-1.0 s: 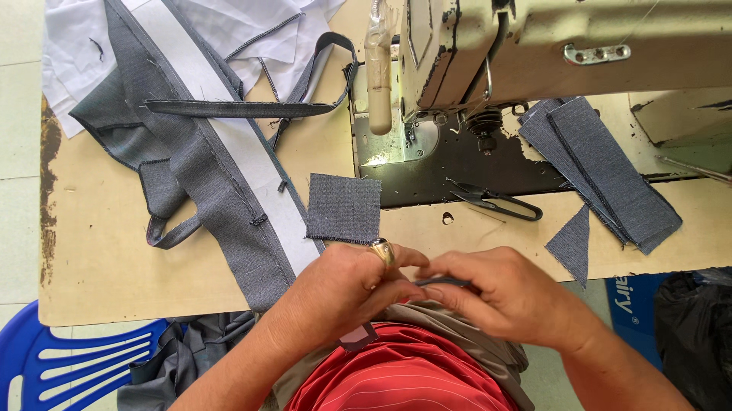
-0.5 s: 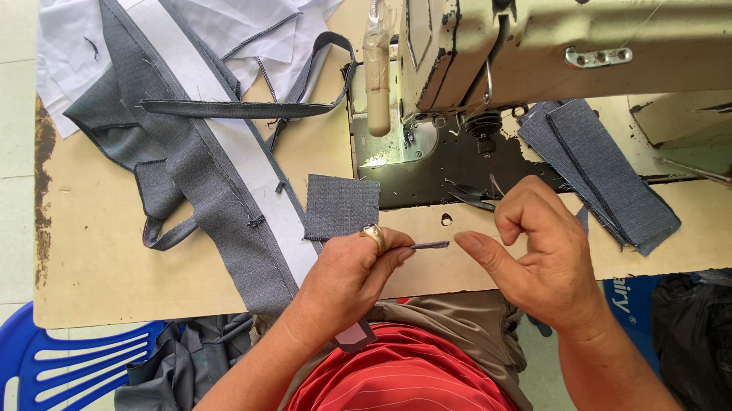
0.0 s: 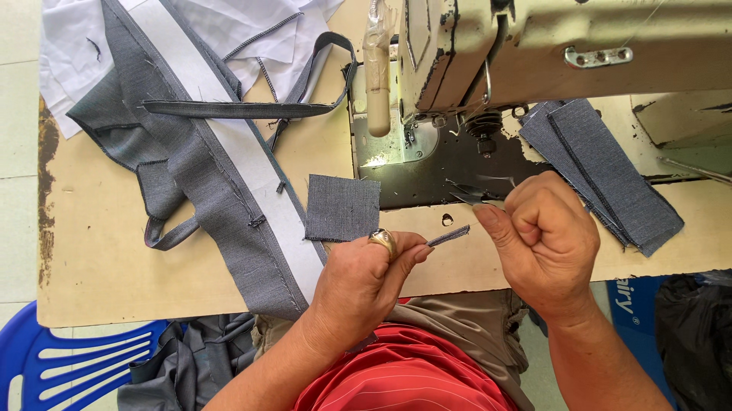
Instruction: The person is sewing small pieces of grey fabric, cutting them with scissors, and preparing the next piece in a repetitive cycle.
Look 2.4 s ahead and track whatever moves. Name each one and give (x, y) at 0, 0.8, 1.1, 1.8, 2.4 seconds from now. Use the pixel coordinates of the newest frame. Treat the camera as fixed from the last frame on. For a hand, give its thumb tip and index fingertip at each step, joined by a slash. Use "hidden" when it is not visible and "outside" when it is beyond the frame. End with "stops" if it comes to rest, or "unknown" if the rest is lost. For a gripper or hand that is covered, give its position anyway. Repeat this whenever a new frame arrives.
short narrow grey fabric strip: (441, 239) (439, 252) (430, 261) (415, 279) (430, 245)
left hand: (423, 256)/(423, 258) (397, 278)/(421, 252) (403, 270)/(421, 263) (428, 296)/(435, 255) (419, 259)/(425, 248)
right hand: (480, 211)/(528, 249) (457, 264)/(450, 231) (442, 269)/(445, 267) (427, 287)/(425, 282) (457, 231)/(504, 252)

